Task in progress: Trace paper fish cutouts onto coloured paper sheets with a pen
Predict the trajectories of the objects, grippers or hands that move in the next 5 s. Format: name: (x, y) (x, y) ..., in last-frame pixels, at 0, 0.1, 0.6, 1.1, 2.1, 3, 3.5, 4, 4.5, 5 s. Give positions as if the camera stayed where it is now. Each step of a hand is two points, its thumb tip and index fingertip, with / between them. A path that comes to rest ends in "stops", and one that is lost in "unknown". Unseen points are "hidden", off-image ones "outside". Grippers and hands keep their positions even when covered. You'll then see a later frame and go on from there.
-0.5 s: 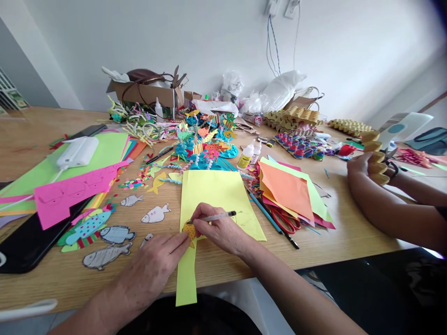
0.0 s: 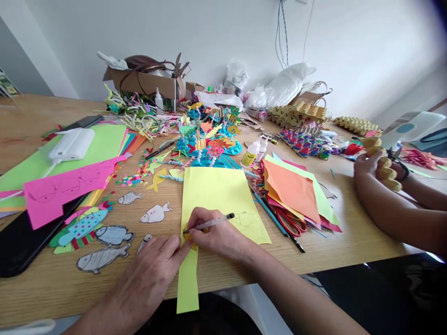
left hand: (173, 255)/(191, 246) (172, 256)/(191, 246) (172, 257)/(191, 248) (172, 258)/(189, 249) (174, 254)/(191, 245) (170, 254)/(194, 242) (172, 252)/(194, 243) (177, 247)/(194, 243) (180, 245)/(193, 246) (184, 246)/(197, 238)
right hand: (194, 235)/(190, 233) (195, 235)/(191, 234) (195, 238)/(193, 236) (194, 237)/(191, 236) (193, 232)/(192, 231) (194, 232)/(194, 228) (194, 231)/(194, 229) (194, 228)/(193, 227) (196, 227)/(195, 226) (197, 224)/(196, 223)

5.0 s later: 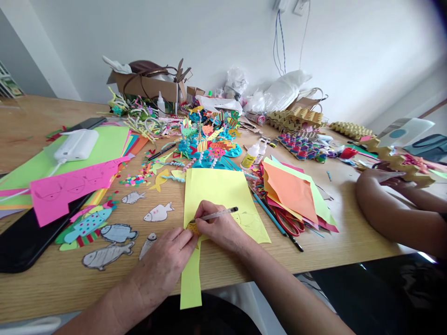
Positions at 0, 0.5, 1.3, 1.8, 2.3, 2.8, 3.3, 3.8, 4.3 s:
right hand: (199, 223)/(198, 222) (201, 220)/(200, 219) (202, 220)/(201, 219) (203, 219)/(203, 219) (202, 220)/(202, 219) (203, 220)/(203, 220) (203, 219)/(204, 218) (204, 221)/(205, 220) (208, 226)/(208, 226)

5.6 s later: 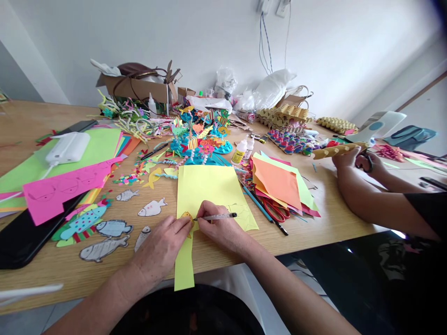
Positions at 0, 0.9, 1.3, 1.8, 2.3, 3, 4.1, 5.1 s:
clear pen with black ends: (215, 217) (217, 237) (216, 243) (219, 227) (216, 230) (217, 229) (218, 229) (213, 235)
right hand: (202, 220)/(201, 221) (204, 231)/(200, 231) (201, 235)/(198, 237) (203, 229)/(201, 230) (201, 231)/(200, 231) (201, 230)/(200, 231) (203, 230)/(201, 231) (198, 236)/(197, 236)

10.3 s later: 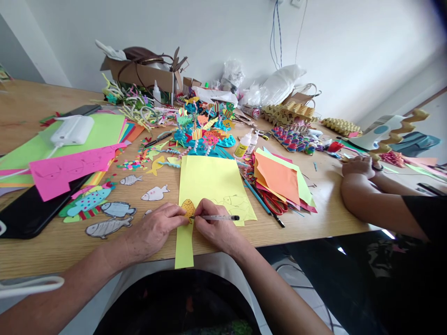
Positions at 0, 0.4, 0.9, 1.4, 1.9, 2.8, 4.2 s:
right hand: (199, 219)/(198, 220) (201, 222)/(199, 223) (201, 223)/(199, 225) (197, 225)/(196, 226) (194, 226)/(193, 228) (194, 225)/(192, 227) (193, 223)/(191, 223)

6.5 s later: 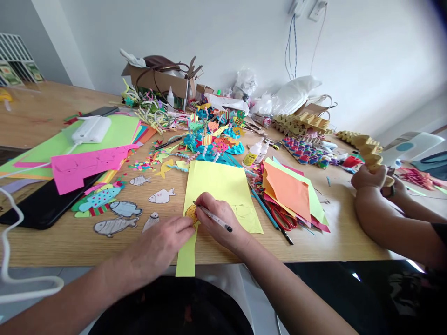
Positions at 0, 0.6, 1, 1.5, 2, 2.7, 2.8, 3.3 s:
clear pen with black ends: (213, 217) (214, 215) (213, 205) (213, 206) (213, 208) (264, 243) (269, 250) (267, 252)
left hand: (177, 235)/(194, 238) (183, 238)/(200, 229) (183, 242)/(199, 232) (184, 241)/(200, 231) (184, 242)/(200, 233) (184, 222)/(197, 216) (186, 221)/(199, 212) (184, 214)/(189, 207)
right hand: (199, 208)/(196, 208) (200, 209)/(194, 208) (198, 217)/(195, 216) (197, 219)/(194, 218) (197, 218)/(193, 218) (235, 221)/(234, 223) (242, 226)/(239, 228) (241, 232)/(240, 236)

